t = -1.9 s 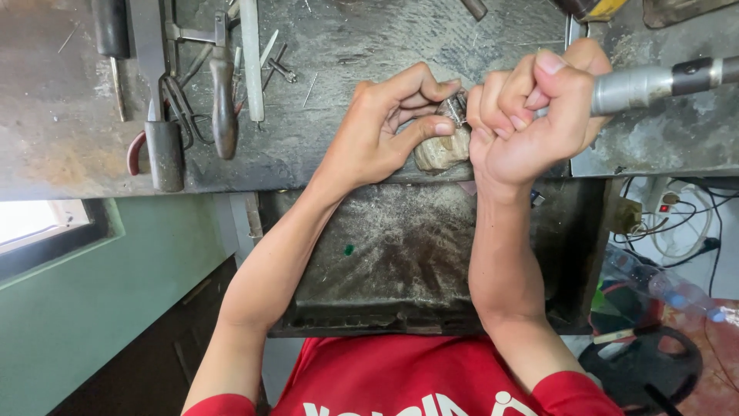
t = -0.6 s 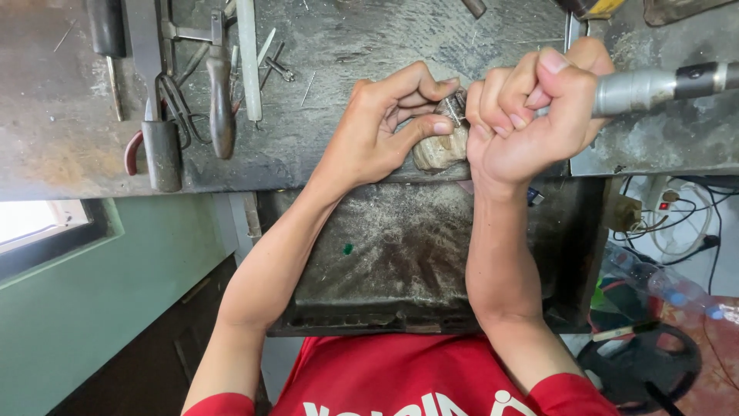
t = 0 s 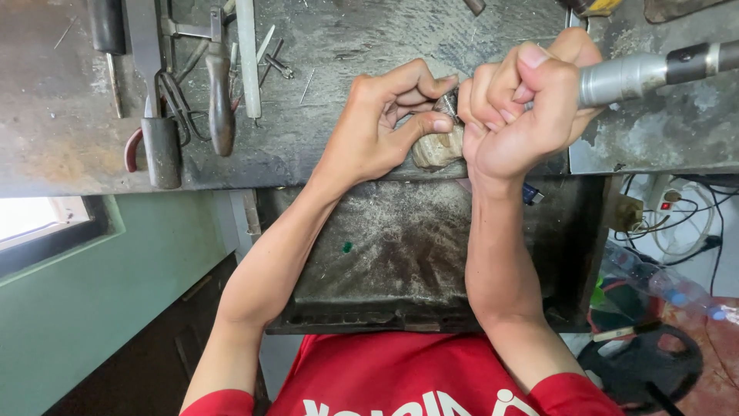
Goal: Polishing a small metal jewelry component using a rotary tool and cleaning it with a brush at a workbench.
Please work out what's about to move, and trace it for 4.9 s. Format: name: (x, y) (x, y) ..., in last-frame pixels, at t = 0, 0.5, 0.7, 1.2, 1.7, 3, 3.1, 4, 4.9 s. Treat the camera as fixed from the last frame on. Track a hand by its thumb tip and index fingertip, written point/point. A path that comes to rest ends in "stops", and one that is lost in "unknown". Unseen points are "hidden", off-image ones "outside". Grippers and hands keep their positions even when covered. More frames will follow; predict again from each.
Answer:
silver rotary tool handpiece: (606, 83) (621, 90) (615, 87) (604, 78) (618, 83) (611, 80) (608, 81) (614, 81) (602, 70)
right hand: (529, 58)/(543, 89) (547, 58)/(552, 96) (543, 59)/(547, 94) (526, 53)/(543, 85) (546, 50)/(548, 89) (539, 48)/(545, 88) (535, 50)/(540, 91) (540, 49)/(546, 89) (525, 43)/(534, 83)

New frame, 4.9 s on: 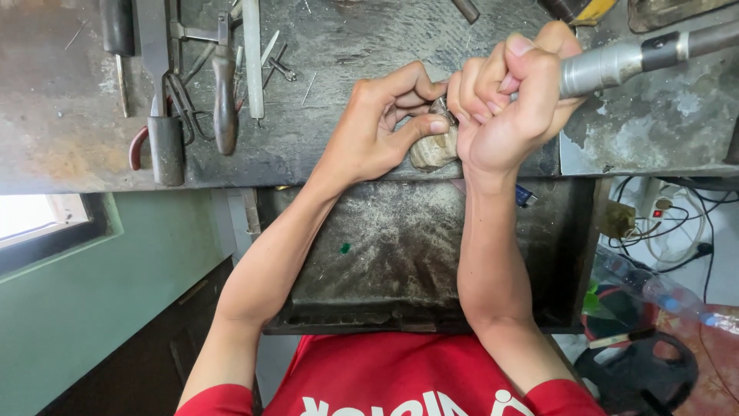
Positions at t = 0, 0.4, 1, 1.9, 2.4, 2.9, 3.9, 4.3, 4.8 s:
right hand: (515, 48)/(524, 86) (528, 46)/(536, 85) (514, 45)/(528, 79) (517, 42)/(523, 82) (524, 43)/(530, 83) (521, 44)/(526, 80) (526, 38)/(533, 74) (525, 36)/(530, 72) (530, 39)/(532, 79)

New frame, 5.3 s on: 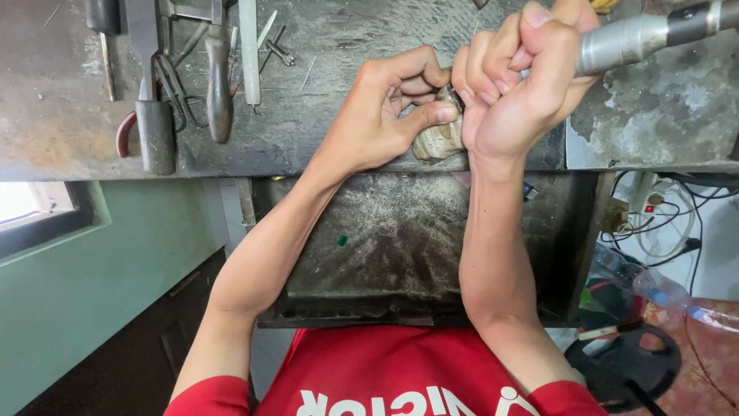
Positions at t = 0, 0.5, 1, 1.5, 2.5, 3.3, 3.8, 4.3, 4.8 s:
silver rotary tool handpiece: (605, 47) (604, 51) (618, 57) (609, 51) (612, 60) (599, 48) (601, 47) (621, 51) (614, 46)
right hand: (531, 14)/(537, 58) (527, 18)/(533, 58) (538, 18)/(544, 62) (533, 17)/(538, 58) (548, 20)/(545, 66) (529, 14)/(537, 52) (528, 16)/(532, 57) (546, 13)/(543, 61) (526, 17)/(532, 61)

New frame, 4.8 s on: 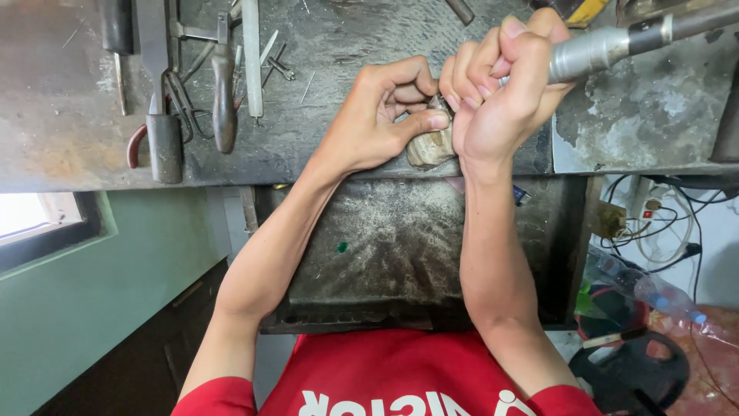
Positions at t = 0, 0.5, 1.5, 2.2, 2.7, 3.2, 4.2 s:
small square silver jewelry piece: (440, 105) (440, 105) (441, 116) (421, 108) (410, 77) outside hidden
silver rotary tool handpiece: (575, 58) (583, 59) (670, 127) (643, 122) (647, 151) stops
yellow-handled paintbrush: (573, 8) (573, 8) (573, 8) (573, 8) outside outside outside
left hand: (452, 118)/(419, 110) (453, 120)/(420, 109) (451, 138)/(421, 87) (438, 136)/(394, 89) (422, 96)/(417, 53) (429, 3)/outside unknown
right hand: (507, 32)/(515, 71) (507, 31)/(517, 70) (711, 69)/(603, 76) (643, 101)/(650, 122) (589, 50)/outside outside outside

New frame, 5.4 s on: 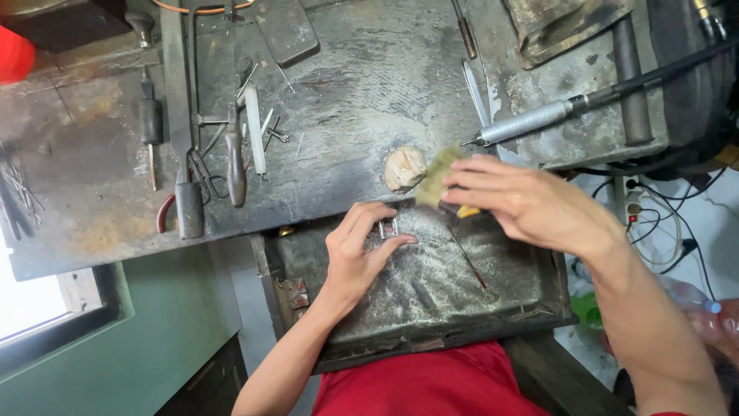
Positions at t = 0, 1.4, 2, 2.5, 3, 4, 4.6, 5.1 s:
yellow-handled paintbrush: (448, 188) (518, 123) (510, 94) (467, 157) (448, 189) (341, 151) (344, 220) (324, 125)
left hand: (415, 239)/(393, 215) (418, 244)/(400, 208) (414, 241)/(393, 205) (411, 239)/(394, 201) (415, 239)/(400, 200) (398, 236)/(383, 228) (407, 251)/(395, 240) (411, 254)/(402, 236)
right hand: (497, 203)/(447, 197) (533, 142)/(527, 113) (519, 110)/(513, 82) (502, 150)/(465, 142) (478, 206)/(452, 193) (369, 193)/(331, 151) (405, 237)/(364, 213) (366, 122)/(323, 138)

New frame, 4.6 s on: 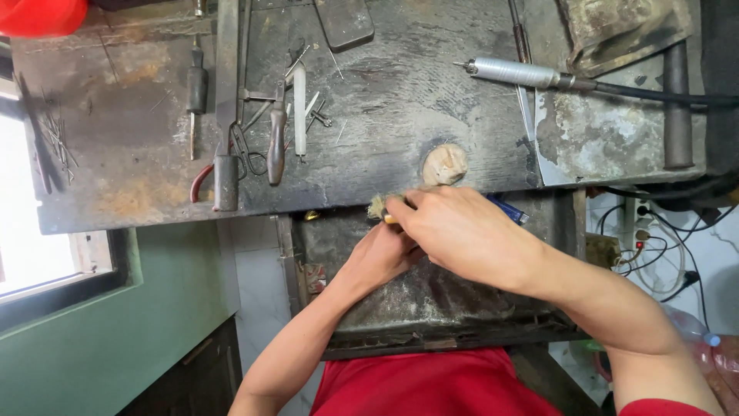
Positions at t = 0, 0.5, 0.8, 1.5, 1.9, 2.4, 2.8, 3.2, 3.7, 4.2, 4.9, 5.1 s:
small square silver jewelry piece: hidden hidden (430, 240) (422, 235) (417, 233) (427, 237) (428, 234) (430, 224) (432, 213) (430, 217) stops
yellow-handled paintbrush: (383, 210) (375, 113) (390, 137) (387, 62) (383, 171) (445, 166) (443, 171) (451, 181) (487, 212) (441, 224) (512, 188) (509, 195)
left hand: (430, 249)/(419, 238) (436, 253)/(429, 234) (438, 253)/(431, 233) (433, 250)/(429, 232) (437, 248)/(419, 229) (441, 255)/(434, 231) (446, 252)/(436, 228) (450, 243)/(437, 214) (453, 228)/(441, 195) (441, 238)/(438, 203) (443, 236)/(432, 203) (448, 239)/(431, 205)
right hand: (437, 234)/(400, 207) (413, 116)/(367, 128) (432, 131)/(393, 133) (407, 88)/(389, 68) (418, 189)/(393, 179) (469, 185)/(439, 169) (470, 196)/(437, 182) (486, 210)/(448, 193) (501, 229)/(490, 217) (489, 221)/(459, 216) (521, 199)/(554, 168) (515, 208)/(545, 177)

